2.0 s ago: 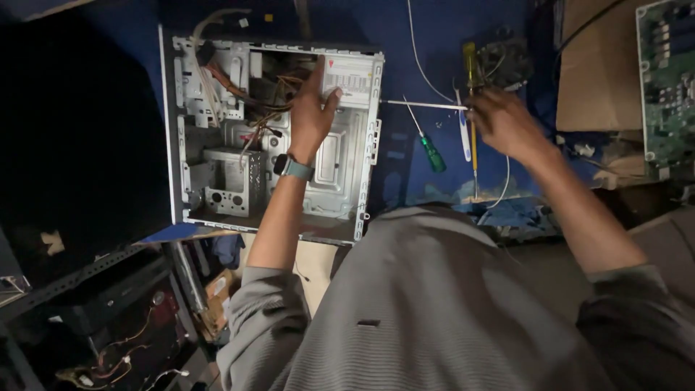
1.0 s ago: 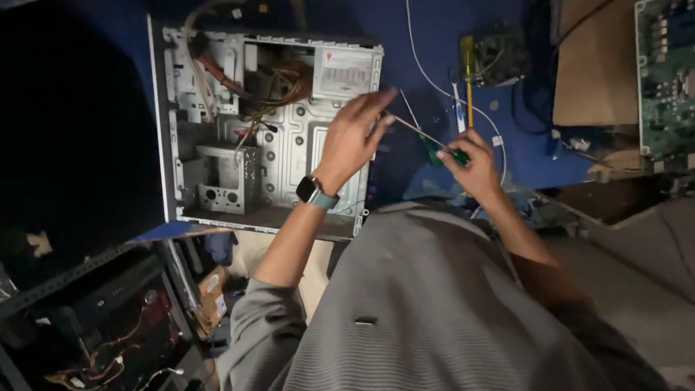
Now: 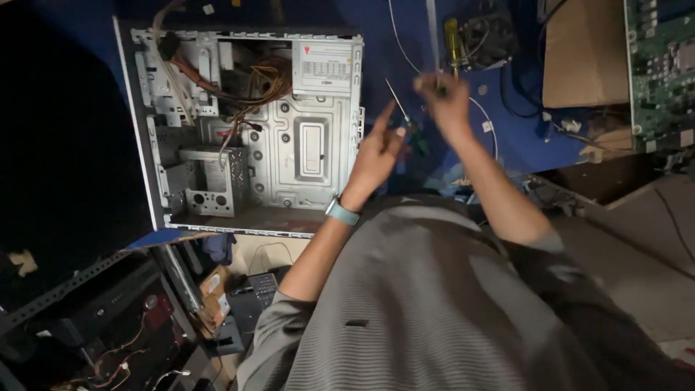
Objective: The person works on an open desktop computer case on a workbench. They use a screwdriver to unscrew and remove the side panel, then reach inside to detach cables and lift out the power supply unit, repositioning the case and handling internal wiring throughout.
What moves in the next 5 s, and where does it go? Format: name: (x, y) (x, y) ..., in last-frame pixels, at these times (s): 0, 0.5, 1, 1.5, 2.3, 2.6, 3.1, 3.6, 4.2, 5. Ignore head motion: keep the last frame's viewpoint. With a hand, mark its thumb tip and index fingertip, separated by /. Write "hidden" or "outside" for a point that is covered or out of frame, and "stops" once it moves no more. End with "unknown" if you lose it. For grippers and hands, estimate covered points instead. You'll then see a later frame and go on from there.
long green-handled screwdriver: (437, 60) outside (403, 54) (412, 65) (415, 63) (417, 60) (416, 52) (425, 57) (436, 53) (449, 32)
left hand: (399, 134)/(392, 105) (293, 144)/(292, 128) (278, 53)/(253, 33) (288, 69)/(271, 60) (292, 79)/(278, 67) (291, 76)/(281, 67) (364, 65)/(370, 24) (415, 59)/(421, 54) (436, 54)/(451, 43) (438, 36)/(449, 27)
right hand: (414, 77)/(414, 74) outside/(409, 2) (413, 62)/(412, 53) (421, 71)/(421, 63) (430, 67)/(432, 61) (437, 70)/(432, 58) (427, 63)/(432, 55) (442, 78)/(460, 77) (467, 58)/(461, 66) (497, 50)/(492, 14)

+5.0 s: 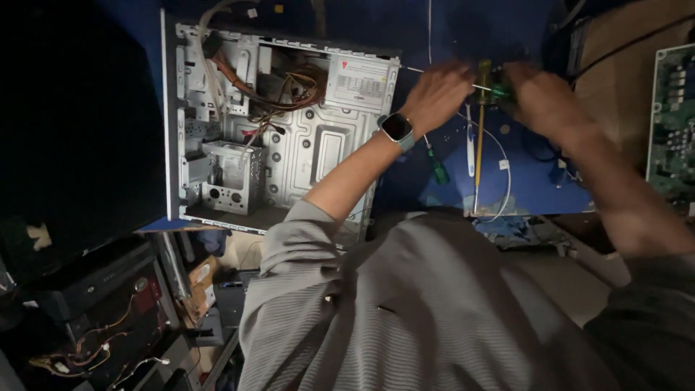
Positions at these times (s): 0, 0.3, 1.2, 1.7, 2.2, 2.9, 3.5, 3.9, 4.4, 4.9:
long green-handled screwdriver: (468, 84) (472, 79) (462, 70) (309, 10) (284, 29) (285, 40) (290, 48) (296, 48) (292, 34) (274, 32)
left hand: (457, 86)/(469, 79) (452, 76)/(458, 68) (439, 72)/(447, 63) (315, 32)/(315, 27) (318, 60)/(299, 60) (318, 66)/(302, 76) (319, 67)/(311, 71) (323, 64)/(313, 74) (323, 48)/(312, 56) (305, 53)/(295, 62)
right hand: (511, 107)/(511, 73) (497, 99)/(499, 84) (480, 90)/(488, 60) (431, 35)/(432, 24) (376, 30)/(379, 24) (389, 35)/(384, 23) (382, 10)/outside (355, 35)/(362, 14) (354, 25)/(366, 1) (384, 145)/(385, 134)

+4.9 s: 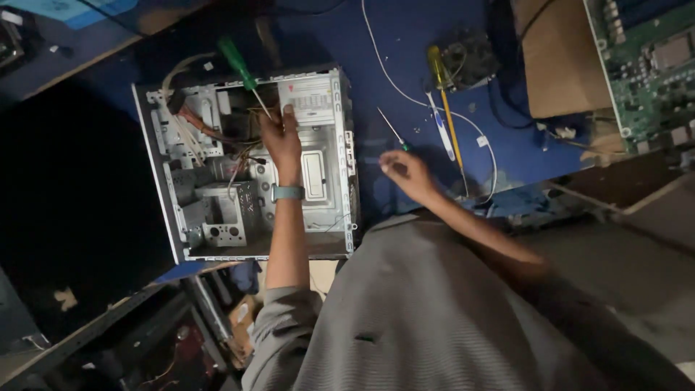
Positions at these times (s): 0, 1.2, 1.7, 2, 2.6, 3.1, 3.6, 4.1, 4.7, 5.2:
open desktop computer case: (254, 167) (241, 168) (238, 170) (238, 169) (238, 174) (238, 172) (238, 172) (243, 172) (247, 186) (234, 185)
long green-handled screwdriver: (255, 93) (403, 107) (399, 135) (396, 136) (399, 135) (398, 131) (399, 133) (402, 134) (416, 155) (412, 145)
left hand: (287, 103)/(280, 113) (327, 185)/(326, 165) (312, 174)/(305, 167) (309, 157)/(316, 145) (323, 154)/(330, 152) (329, 153)/(334, 151) (325, 153)/(329, 150) (344, 193)/(344, 172) (292, 238)/(298, 196) (267, 238)/(281, 183)
right hand: (379, 165)/(378, 155) (417, 123)/(414, 108) (412, 142)/(407, 133) (407, 142)/(403, 134) (410, 141)/(405, 133) (412, 139)/(408, 129) (407, 141)/(410, 132) (410, 140)/(403, 133) (425, 165)/(427, 166) (444, 165)/(435, 136)

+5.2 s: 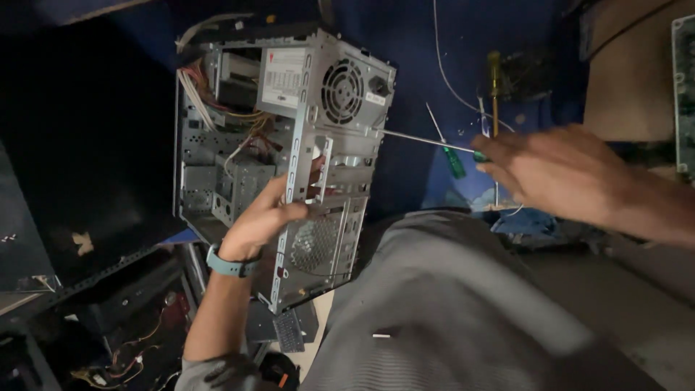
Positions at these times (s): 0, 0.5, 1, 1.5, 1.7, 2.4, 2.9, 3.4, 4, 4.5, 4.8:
long green-handled screwdriver: (462, 149) (464, 151) (458, 150) (457, 152) (456, 147) (450, 153) (455, 147) (459, 149) (459, 154) (456, 152) (464, 135)
left hand: (301, 217)/(321, 164) (304, 218)/(328, 163) (302, 214)/(321, 160) (303, 217)/(321, 163) (304, 219)/(322, 166) (302, 222)/(322, 168) (305, 222)/(327, 169) (305, 221)/(326, 170) (307, 223)/(329, 172) (306, 222)/(326, 177) (309, 226)/(330, 179)
right hand: (492, 174)/(486, 144) (486, 172)/(510, 155) (489, 167)/(507, 160) (481, 168)/(504, 152) (491, 165)/(513, 152) (485, 173)/(503, 160) (493, 157)/(509, 144) (493, 166)/(509, 141) (481, 166)/(496, 140) (470, 175)/(489, 152) (459, 155)/(482, 159)

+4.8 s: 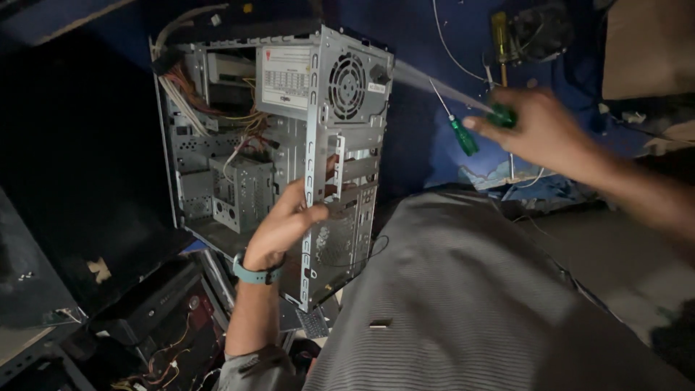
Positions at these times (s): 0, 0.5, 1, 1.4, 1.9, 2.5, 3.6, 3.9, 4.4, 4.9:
open desktop computer case: (275, 156) (274, 160) (274, 160) (277, 160) (276, 160) (275, 161) (273, 160) (272, 161) (275, 156) (271, 139)
long green-handled screwdriver: (474, 103) (485, 99) (489, 94) (484, 95) (482, 87) (483, 82) (487, 79) (487, 85) (468, 76) (470, 84)
left hand: (321, 217)/(336, 167) (319, 223)/(332, 167) (317, 222)/(314, 165) (318, 225)/(319, 165) (318, 224)/(324, 171) (314, 228)/(319, 169) (316, 227)/(323, 169) (314, 227)/(322, 171) (346, 210)/(346, 159) (361, 174)/(356, 132)
right hand: (471, 126)/(495, 127) (513, 112)/(514, 107) (514, 101)/(519, 98) (505, 102)/(509, 100) (502, 90)/(515, 109) (511, 98)/(516, 79) (521, 96)/(531, 66) (507, 101)/(514, 67) (478, 106)/(470, 103) (483, 110)/(483, 94)

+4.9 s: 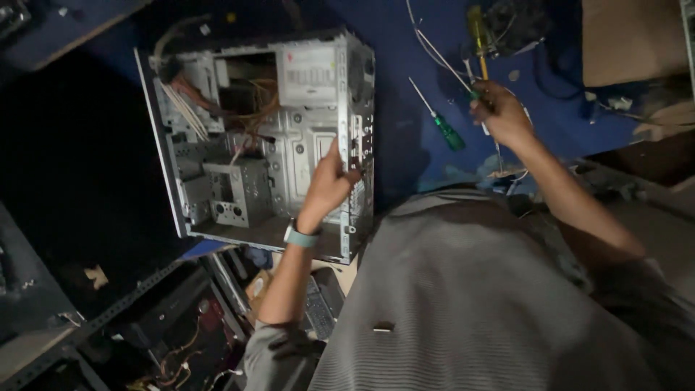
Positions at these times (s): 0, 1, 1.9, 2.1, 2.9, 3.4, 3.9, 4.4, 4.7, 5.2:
long green-handled screwdriver: (460, 80) (443, 83) (439, 83) (438, 81) (437, 83) (441, 78) (438, 82) stops
left hand: (352, 175)/(345, 134) (370, 175)/(362, 160) (450, 171)/(455, 152) (444, 176)/(449, 158) (447, 154)/(450, 136) (449, 73)/(450, 69) (441, 78)/(448, 64) (435, 78)/(442, 68) stops
right hand: (475, 105)/(475, 89) (457, 91)/(455, 72) (454, 90)/(451, 74) (452, 88)/(452, 72) (452, 89)/(450, 71) (468, 86)/(464, 63) (473, 99)/(467, 72) (468, 102)/(471, 80) (463, 94)/(465, 84) (462, 101)/(461, 82)

